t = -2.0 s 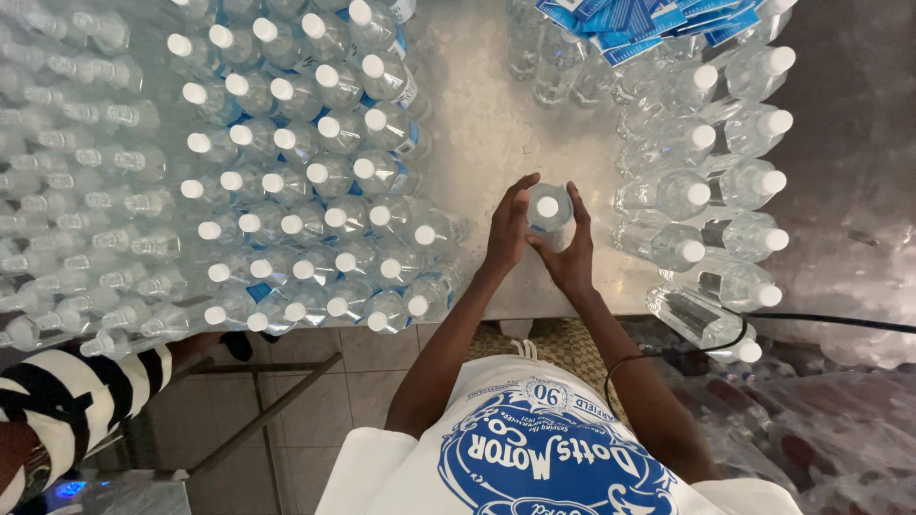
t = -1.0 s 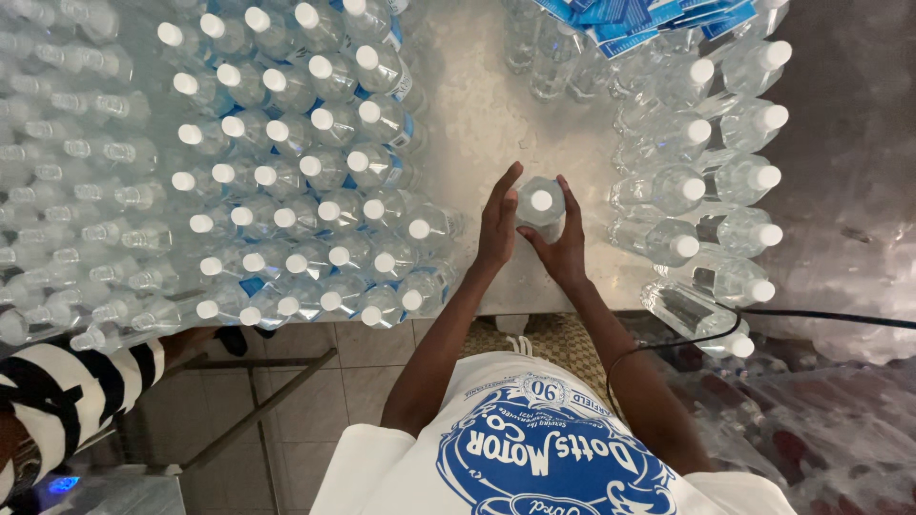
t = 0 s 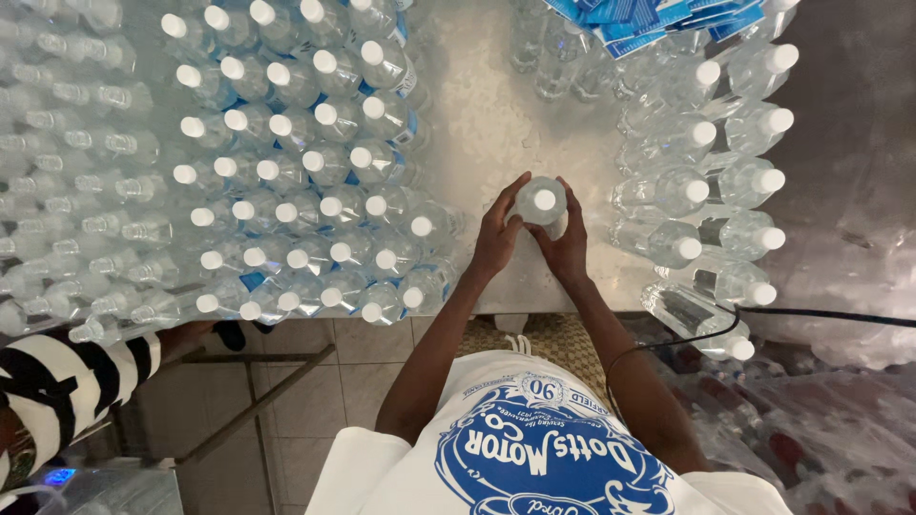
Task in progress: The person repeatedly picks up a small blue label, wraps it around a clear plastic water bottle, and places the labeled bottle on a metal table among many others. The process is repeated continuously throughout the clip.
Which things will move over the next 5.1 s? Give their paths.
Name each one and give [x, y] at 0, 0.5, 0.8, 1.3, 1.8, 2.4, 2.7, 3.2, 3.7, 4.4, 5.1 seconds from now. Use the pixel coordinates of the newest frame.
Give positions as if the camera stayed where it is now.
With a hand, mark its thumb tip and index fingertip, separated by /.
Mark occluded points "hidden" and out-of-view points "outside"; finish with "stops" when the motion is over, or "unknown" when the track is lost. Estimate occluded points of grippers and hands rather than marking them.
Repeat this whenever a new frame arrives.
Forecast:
clear water bottle with blue label: [541, 203] [542, 203] [542, 203] [541, 200] [577, 191] [571, 190] [564, 192] [469, 181] [417, 177] stops
blue and white sleeve label: hidden hidden hidden hidden hidden hidden hidden hidden hidden outside [552, 277]
left hand: [518, 220]/[528, 176] [529, 227]/[529, 174] [521, 222]/[519, 174] [517, 217]/[509, 191] [557, 212]/[551, 195] [593, 220]/[568, 159] [587, 224]/[563, 163] [511, 273]/[488, 241] [493, 274]/[485, 254] [503, 281]/[515, 268] [552, 270]/[550, 260]
right hand: [520, 221]/[567, 180] [523, 222]/[567, 182] [521, 224]/[566, 183] [522, 220]/[551, 187] [592, 186]/[602, 173] [582, 188]/[590, 174] [574, 189]/[585, 176] [457, 188]/[471, 165] [454, 80]/[449, 50] outside [667, 246]/[692, 242]

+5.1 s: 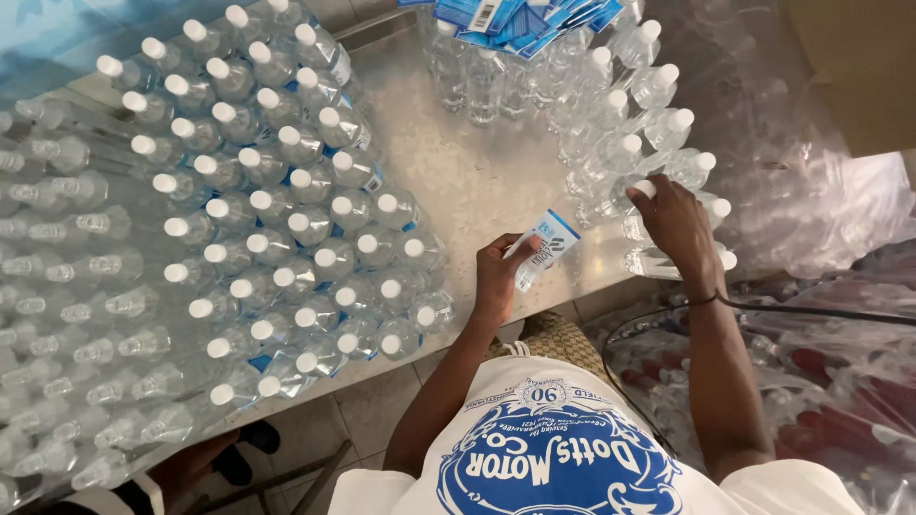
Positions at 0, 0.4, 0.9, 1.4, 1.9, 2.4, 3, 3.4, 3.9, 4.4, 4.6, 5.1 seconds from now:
clear water bottle with white cap: [618, 199] [577, 220] [551, 225] [525, 231] [499, 236] stops
blue and white sleeve label: [542, 248] [505, 241] [473, 232] [472, 230] [488, 239] [505, 240] [505, 239] [493, 257] [500, 250] [500, 231] stops
left hand: [540, 240]/[535, 235] [504, 254]/[495, 236] [478, 244]/[457, 231] [478, 238]/[459, 225] [490, 243]/[466, 225] [509, 258]/[457, 217] [486, 246]/[484, 220] [464, 245]/[464, 222] [471, 234]/[474, 219] [487, 225]/[481, 212] [479, 221]/[482, 206] [481, 230]/[479, 207]
right hand: [626, 191]/[645, 185] [580, 221]/[596, 206] [496, 248]/[493, 223] [512, 230]/[496, 213] [518, 239]/[521, 234] [521, 247]/[537, 240] [508, 265]/[531, 251] [510, 308]/[513, 272] [529, 247]/[525, 240] [514, 220]/[512, 209] [511, 214]/[510, 207] [502, 267]/[511, 209]

